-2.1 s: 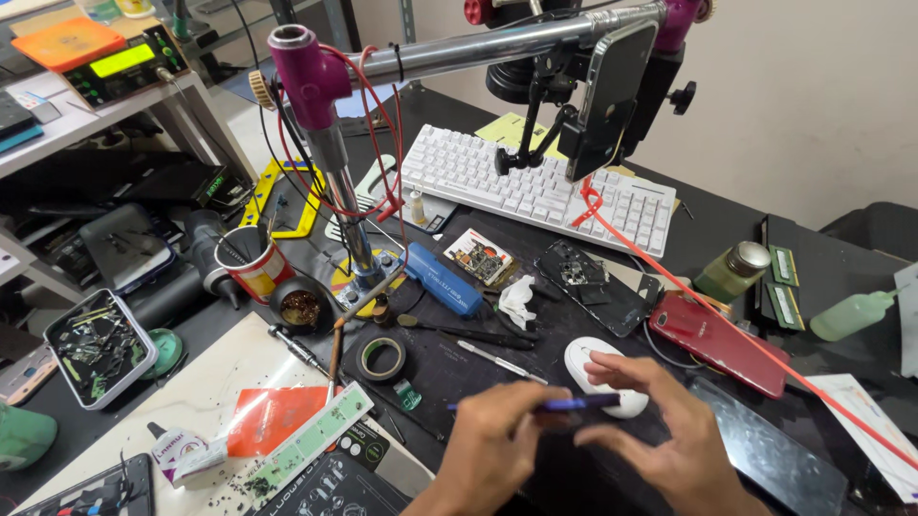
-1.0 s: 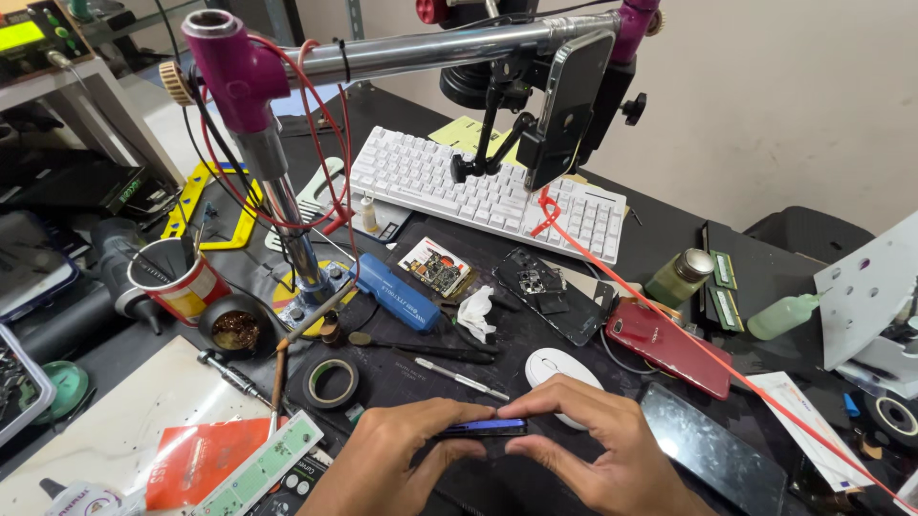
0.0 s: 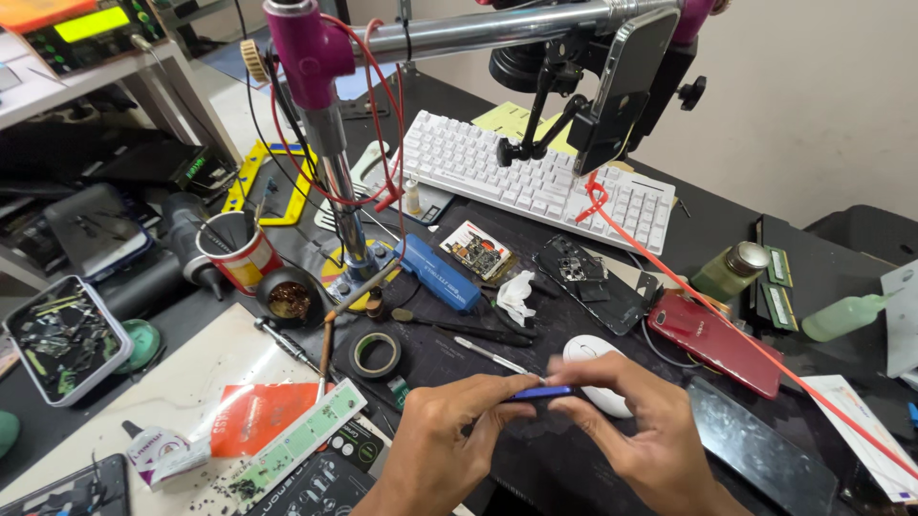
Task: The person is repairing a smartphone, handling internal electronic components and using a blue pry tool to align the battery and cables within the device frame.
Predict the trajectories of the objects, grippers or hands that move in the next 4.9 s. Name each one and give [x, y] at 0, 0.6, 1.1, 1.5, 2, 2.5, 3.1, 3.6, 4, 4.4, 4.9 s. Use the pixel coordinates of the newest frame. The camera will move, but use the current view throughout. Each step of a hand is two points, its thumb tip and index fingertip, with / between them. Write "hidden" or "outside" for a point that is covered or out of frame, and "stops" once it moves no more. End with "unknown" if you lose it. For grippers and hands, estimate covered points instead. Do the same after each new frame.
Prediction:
blue-framed smartphone with exposed battery: [536, 394] [503, 403] [495, 413] [496, 414] [501, 410] [500, 405] [509, 409] [524, 409] [520, 407] stops
left hand: [504, 411]/[527, 378] [479, 399]/[487, 368] [471, 410]/[474, 389] [457, 403]/[472, 392] [473, 429]/[474, 398] [448, 415]/[462, 409] [458, 425]/[457, 407] [476, 426]/[474, 410] [468, 430]/[469, 409] [478, 413]/[470, 406] [480, 421]/[470, 410]
right hand: [560, 405]/[561, 360] [532, 409]/[529, 373] [513, 412]/[512, 376] [512, 411]/[508, 376] [521, 401]/[523, 385] [523, 406]/[529, 365] [546, 412]/[528, 389] [548, 401]/[531, 373] [536, 403]/[541, 383] [536, 404]/[531, 391] [535, 403]/[529, 393]

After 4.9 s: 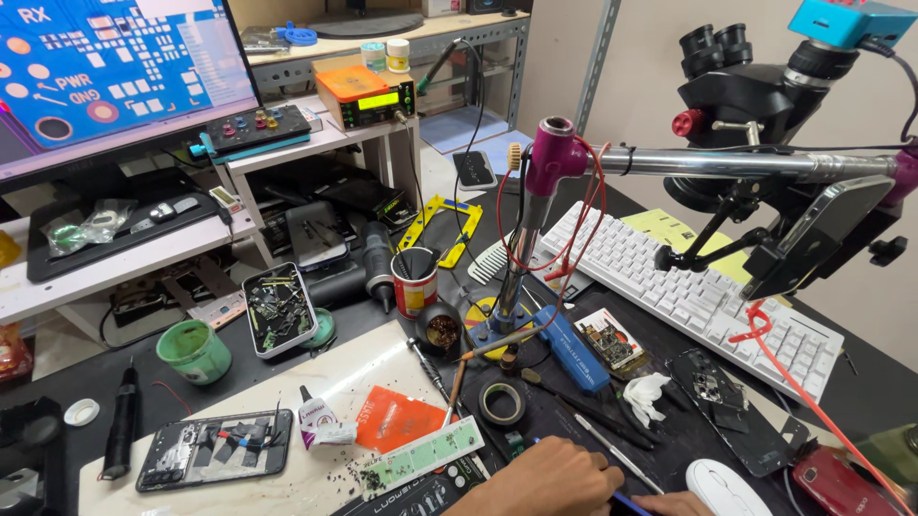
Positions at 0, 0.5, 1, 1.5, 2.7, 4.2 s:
blue-framed smartphone with exposed battery: [624, 503] [626, 513] outside outside [643, 484] [664, 506]
left hand: [599, 500]/[589, 485] [599, 500]/[594, 488] [597, 497]/[589, 487] [590, 500]/[588, 490] [585, 437]/[624, 374] [646, 506]/[691, 464]
right hand: [639, 513]/[635, 499] outside/[637, 505] outside/[632, 510] outside/[641, 508] outside/[678, 511] outside/[696, 479]

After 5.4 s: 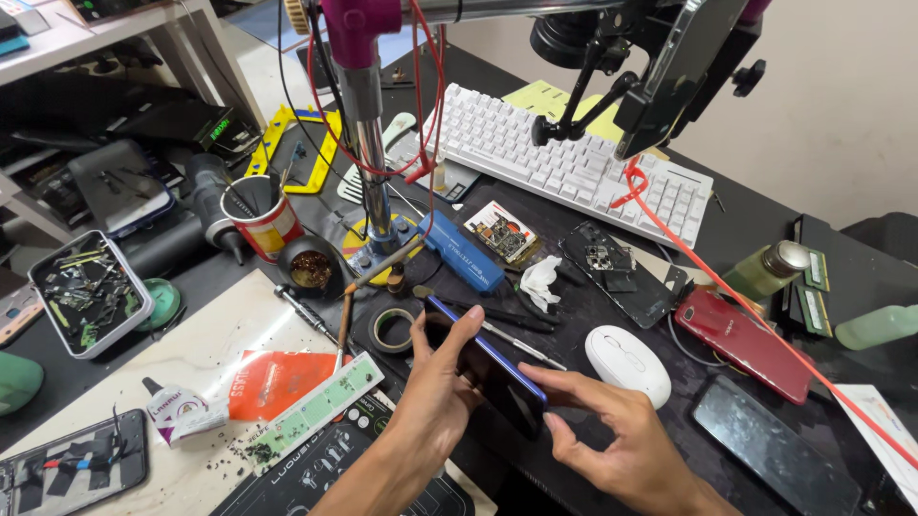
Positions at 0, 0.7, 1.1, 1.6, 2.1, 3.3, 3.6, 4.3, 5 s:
blue-framed smartphone with exposed battery: [491, 370] [485, 359] [480, 354] [479, 361] [482, 364] [519, 391] [528, 391] [512, 353] [505, 382]
left hand: [476, 308]/[435, 304] [470, 305]/[418, 301] [471, 310]/[419, 290] [496, 324]/[410, 269] [498, 332]/[428, 282] [542, 380]/[490, 294] [564, 395]/[502, 299] [518, 401]/[515, 275] [498, 424]/[547, 304]
right hand: [550, 427]/[531, 369] [550, 405]/[543, 367] [547, 406]/[535, 375] [540, 423]/[524, 387] [532, 428]/[529, 423] [557, 388]/[553, 385] [569, 367]/[563, 353] [575, 359]/[555, 344] [569, 378]/[546, 352]

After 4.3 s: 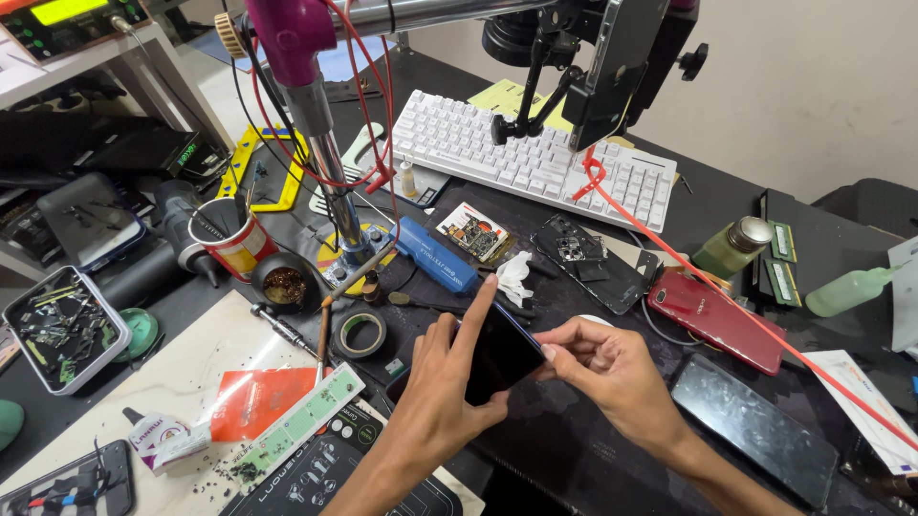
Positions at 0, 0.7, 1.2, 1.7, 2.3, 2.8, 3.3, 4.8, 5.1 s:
blue-framed smartphone with exposed battery: [491, 355] [485, 385] [489, 393] [491, 391] [493, 390] [482, 390] [506, 370] [497, 361] [517, 383]
left hand: [500, 403]/[484, 279] [483, 427]/[517, 305] [484, 444]/[520, 317] [485, 447]/[520, 319] [484, 443]/[533, 326] [528, 419]/[580, 408] [509, 415]/[557, 354] [511, 364]/[472, 303] [533, 387]/[500, 315]
right hand: [553, 357]/[533, 343] [548, 376]/[525, 352] [559, 386]/[540, 352] [566, 379]/[547, 354] [568, 369]/[554, 349] [583, 414]/[548, 381] [545, 396]/[545, 375] [530, 407]/[526, 382] [546, 384]/[541, 320]

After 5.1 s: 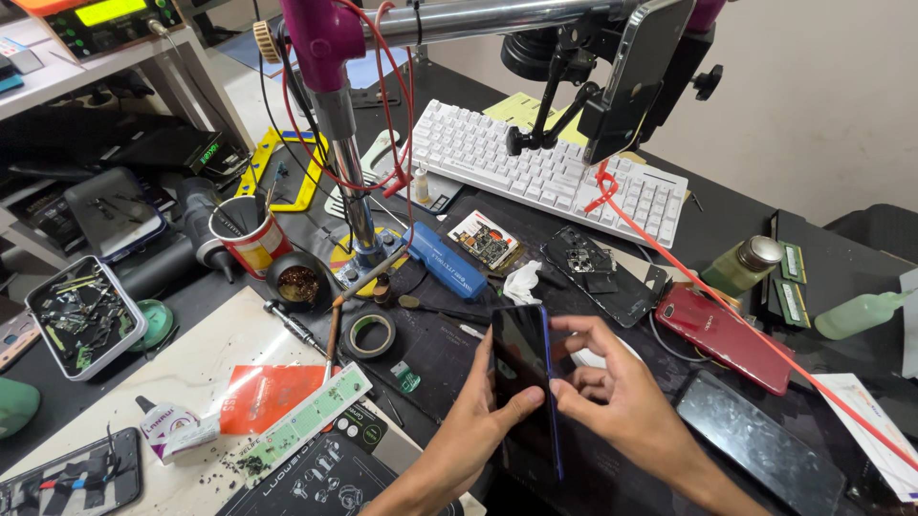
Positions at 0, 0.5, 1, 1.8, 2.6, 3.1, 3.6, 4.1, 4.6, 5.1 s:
blue-framed smartphone with exposed battery: [524, 390] [526, 402] [522, 404] [521, 405] [519, 406] [523, 410] [536, 406] [551, 386] [576, 391] [570, 396]
left hand: [540, 395]/[508, 322] [562, 429]/[514, 329] [554, 429]/[522, 334] [552, 425]/[522, 346] [549, 426]/[516, 343] [558, 433]/[517, 342] [568, 443]/[518, 344] [569, 447]/[514, 330] [589, 472]/[562, 335] [553, 467]/[559, 338]
right hand: [552, 392]/[549, 328] [552, 397]/[542, 310] [550, 393]/[542, 314] [549, 394]/[536, 317] [546, 401]/[536, 316] [549, 376]/[543, 323] [570, 351]/[551, 334] [595, 335]/[579, 334] [604, 344]/[588, 331] [604, 358]/[567, 329]

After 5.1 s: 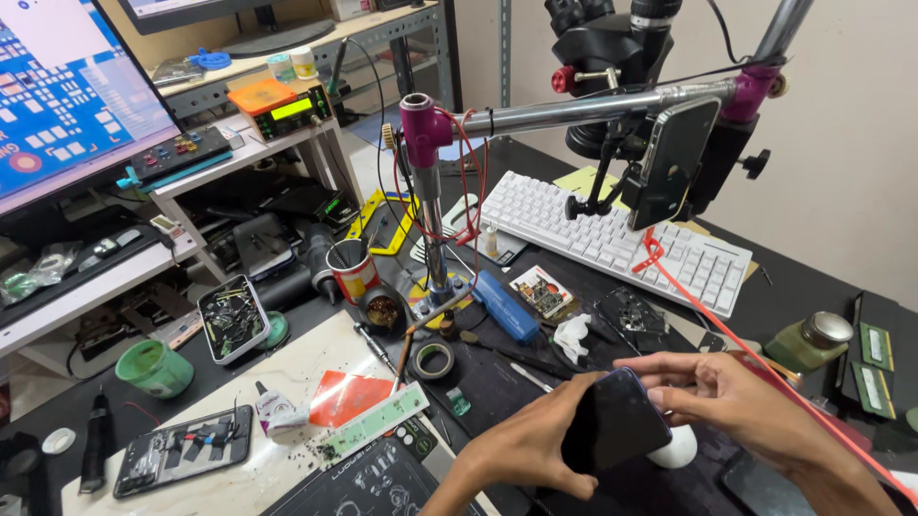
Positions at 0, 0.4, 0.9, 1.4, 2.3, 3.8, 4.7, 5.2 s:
blue-framed smartphone with exposed battery: [610, 427] [603, 420] [597, 404] [588, 398] [605, 432] [544, 381] [566, 394] [552, 442]
left hand: [588, 490]/[605, 374] [580, 475]/[599, 366] [578, 462]/[590, 356] [575, 457]/[581, 352] [573, 490]/[596, 380] [544, 395]/[551, 363] [533, 377]/[557, 364] [514, 411]/[567, 411]
right hand: [643, 394]/[615, 367] [648, 407]/[613, 373] [646, 401]/[615, 353] [645, 405]/[611, 354] [643, 394]/[626, 387] [558, 457]/[559, 391] [551, 474]/[548, 409] [656, 331]/[655, 312]

